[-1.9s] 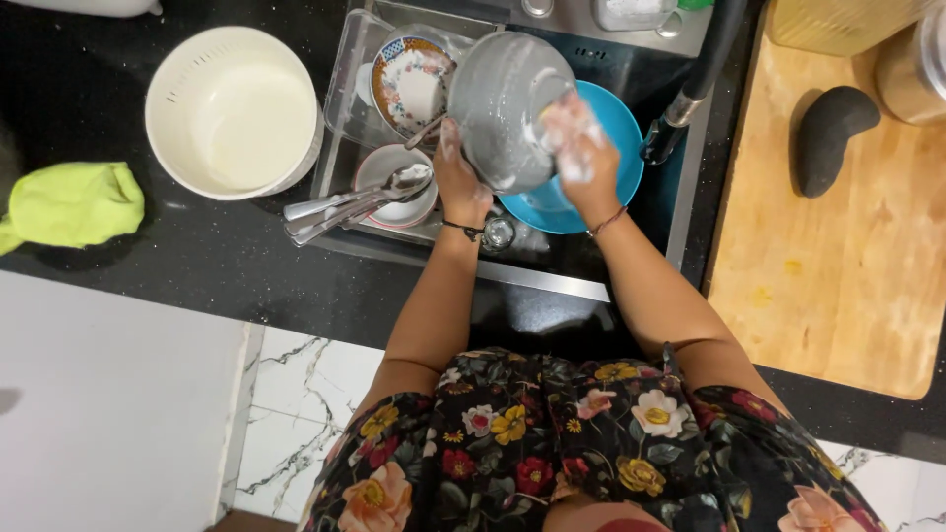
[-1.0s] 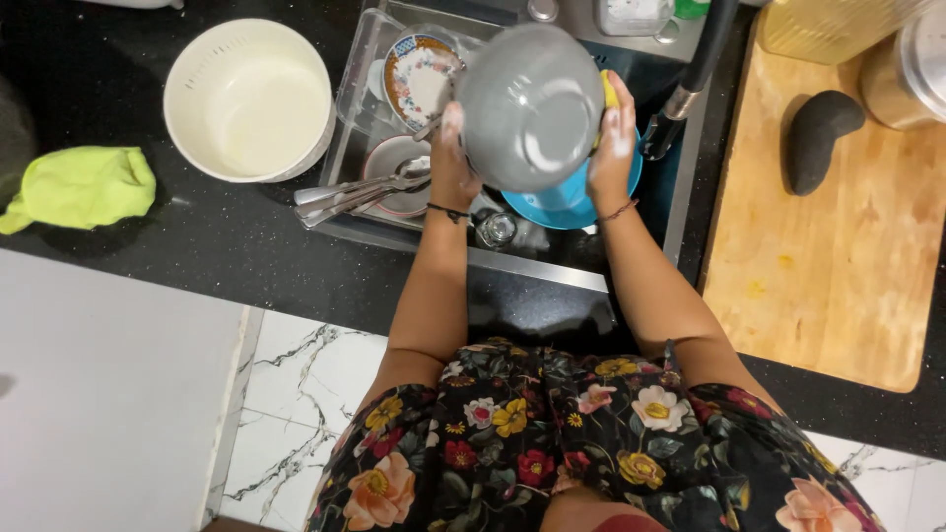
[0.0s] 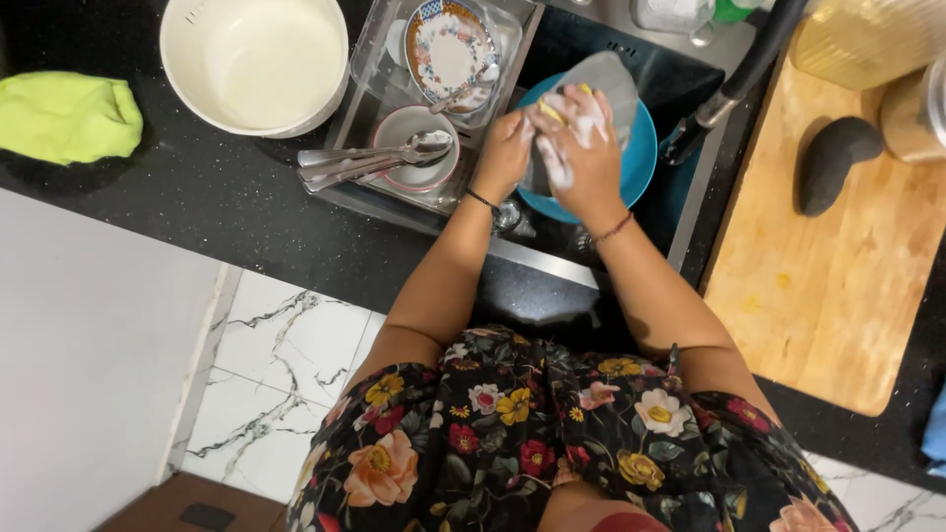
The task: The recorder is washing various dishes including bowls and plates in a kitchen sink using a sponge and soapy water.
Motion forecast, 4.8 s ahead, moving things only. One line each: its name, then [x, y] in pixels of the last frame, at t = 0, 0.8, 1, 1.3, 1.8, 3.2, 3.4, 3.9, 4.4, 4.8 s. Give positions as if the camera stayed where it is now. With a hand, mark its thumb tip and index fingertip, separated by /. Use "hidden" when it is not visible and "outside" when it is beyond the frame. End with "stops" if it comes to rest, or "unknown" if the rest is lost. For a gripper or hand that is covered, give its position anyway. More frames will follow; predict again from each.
gray bowl: [584, 118] [572, 97] [542, 79] [390, 71] [287, 51] [305, 64] [315, 68] stops
yellow sponge: [562, 106] [588, 180] [606, 178] [627, 175] [624, 198] [632, 197] [626, 186] [644, 192] [585, 187] hidden
left hand: [538, 115]/[554, 119] [509, 109]/[515, 92] [492, 81]/[496, 66] [415, 105]/[391, 89] [338, 128]/[328, 114] [347, 131]/[333, 130] [367, 140]/[366, 130] [608, 178]/[598, 155] [546, 135]/[501, 126] [547, 129]/[514, 126]
right hand: [558, 127]/[555, 101] [607, 166]/[621, 140] [625, 164]/[619, 149] [653, 166]/[651, 145] [649, 191]/[649, 170] [659, 195]/[661, 173] [657, 180]/[655, 158] [668, 172]/[658, 172] [568, 198]/[583, 181] [564, 202]/[561, 199]

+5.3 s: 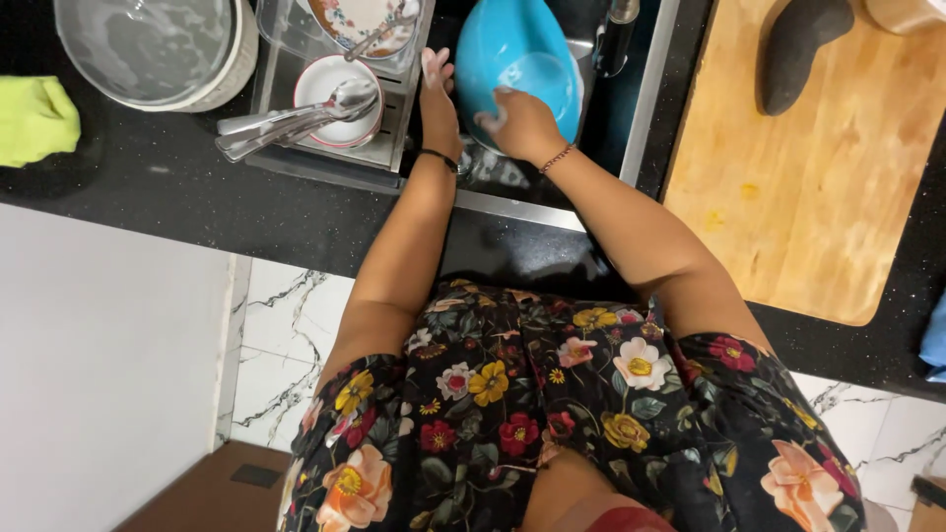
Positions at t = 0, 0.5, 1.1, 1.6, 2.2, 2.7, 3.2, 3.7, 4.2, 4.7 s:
large blue plastic bowl: [519, 71] [486, 65] [448, 38] [410, 8] [423, 5] outside outside outside stops
left hand: [431, 60]/[443, 49] [462, 83]/[451, 44] [474, 157]/[402, 59] [417, 113]/[321, 61] [401, 121]/[323, 72] [427, 133]/[349, 78] [419, 121]/[363, 78] [420, 115]/[359, 73] [428, 123]/[356, 64] [428, 124]/[352, 57]
right hand: [478, 120]/[494, 104] [497, 83]/[493, 83] [471, 55]/[464, 53] [358, 80]/[354, 57] [708, 18]/outside outside outside outside outside outside

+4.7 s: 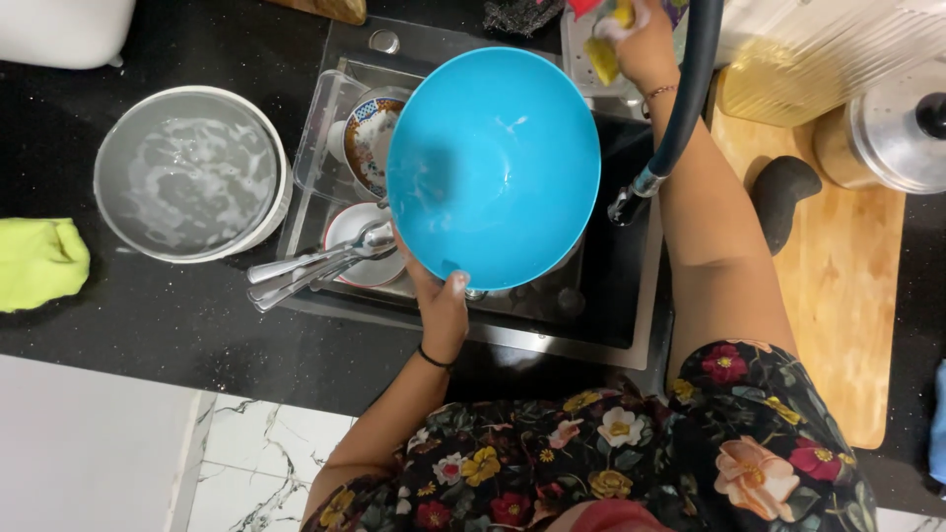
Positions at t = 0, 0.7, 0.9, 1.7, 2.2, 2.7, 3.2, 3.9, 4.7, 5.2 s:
yellow sponge: [608, 47] [733, 160] [704, 248] [494, 222] [453, 219] [437, 222] [487, 174] [455, 209] [449, 233] [469, 191]
large blue plastic bowl: [494, 168] [479, 177] [482, 190] [464, 203] [463, 197] [436, 198] [442, 201] [451, 199] [442, 176] [465, 184]
left hand: [461, 276]/[397, 220] [438, 261]/[378, 221] [431, 252]/[376, 213] [409, 261]/[365, 237] [382, 259]/[378, 231] [371, 264]/[351, 228] [383, 262]/[361, 222] [381, 257]/[361, 223] [425, 246]/[413, 228] [400, 244]/[384, 220]
right hand: [606, 23]/[617, 1] [751, 117]/[769, 106] [702, 208]/[703, 197] [475, 198]/[485, 184] [429, 214]/[443, 169] [433, 254]/[422, 217] [462, 217]/[455, 174] [449, 251]/[426, 211] [454, 261]/[430, 243] [449, 243]/[438, 201]

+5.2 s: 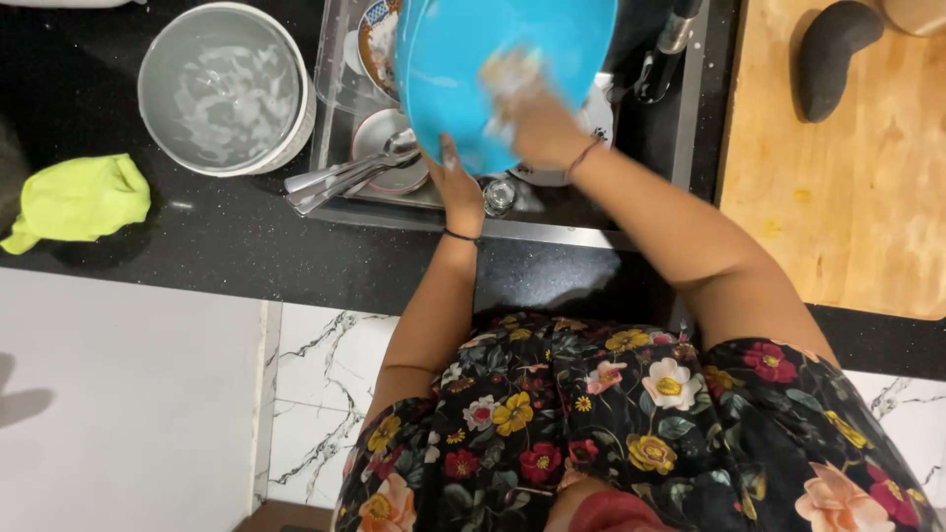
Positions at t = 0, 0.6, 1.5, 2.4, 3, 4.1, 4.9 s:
yellow sponge: [510, 71] [475, 131] [481, 144] [474, 136] [515, 76] [523, 123] [551, 52]
large blue plastic bowl: [506, 62] [497, 60] [471, 59] [504, 67] [520, 58] [523, 67] [517, 59]
left hand: [443, 136]/[425, 119] [434, 137]/[418, 120] [457, 141]/[450, 123] [447, 139]/[428, 123] [450, 135]/[430, 114] [438, 129]/[421, 109] [447, 140]/[430, 114]
right hand: [493, 134]/[478, 87] [481, 153]/[463, 118] [496, 164]/[478, 147] [488, 160]/[484, 154] [492, 118]/[496, 65] [532, 162]/[498, 128] [514, 129]/[510, 80]

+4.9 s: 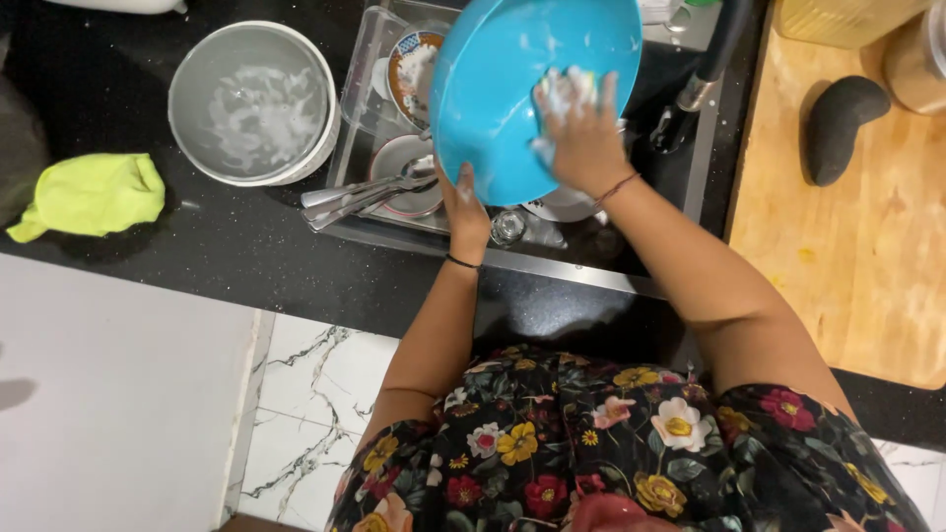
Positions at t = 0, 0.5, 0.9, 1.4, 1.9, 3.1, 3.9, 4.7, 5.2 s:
yellow sponge: [568, 89] [523, 132] [546, 112] [508, 164] [526, 160] [557, 134] [582, 94] [538, 68] [535, 68]
large blue plastic bowl: [535, 93] [531, 96] [532, 91] [533, 98] [526, 76] [534, 90] [532, 113] [531, 106] [543, 103]
left hand: [462, 164]/[446, 138] [455, 166]/[435, 138] [450, 166]/[433, 139] [443, 160]/[427, 134] [491, 172]/[447, 144] [459, 156]/[434, 129] [460, 162]/[440, 136] [463, 164]/[452, 142] [468, 162]/[454, 140]
right hand: [527, 159]/[527, 111] [515, 167]/[509, 123] [511, 169]/[512, 128] [499, 212]/[498, 150] [525, 184]/[505, 164] [541, 180]/[523, 146] [536, 155]/[545, 109] [528, 89]/[528, 70] [534, 83]/[532, 57]

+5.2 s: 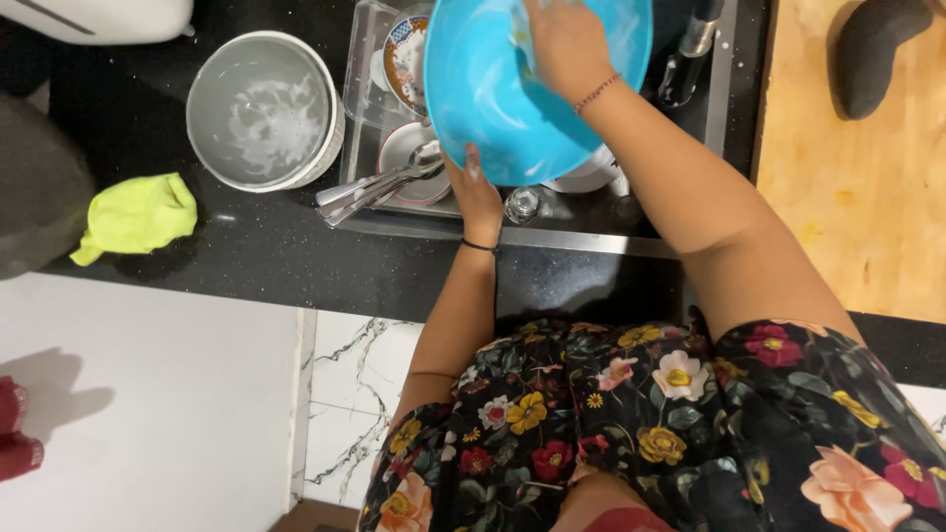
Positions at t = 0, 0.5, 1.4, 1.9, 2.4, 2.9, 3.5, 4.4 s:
yellow sponge: [525, 37] [524, 106] [502, 146] [520, 175] [536, 99] [494, 146] [493, 142] [480, 138]
large blue plastic bowl: [535, 71] [526, 65] [536, 116] [531, 112] [525, 101] [537, 106] [539, 110] [530, 107]
left hand: [468, 143]/[454, 124] [456, 144]/[433, 124] [453, 138]/[443, 116] [442, 134]/[448, 114] [451, 140]/[441, 109] stops
right hand: [526, 52]/[520, 26] [518, 143]/[507, 120] [509, 198]/[494, 140] [508, 201]/[518, 163] [509, 148]/[530, 126] [501, 168]/[501, 148] [506, 190]/[496, 154] [499, 174]/[478, 148]

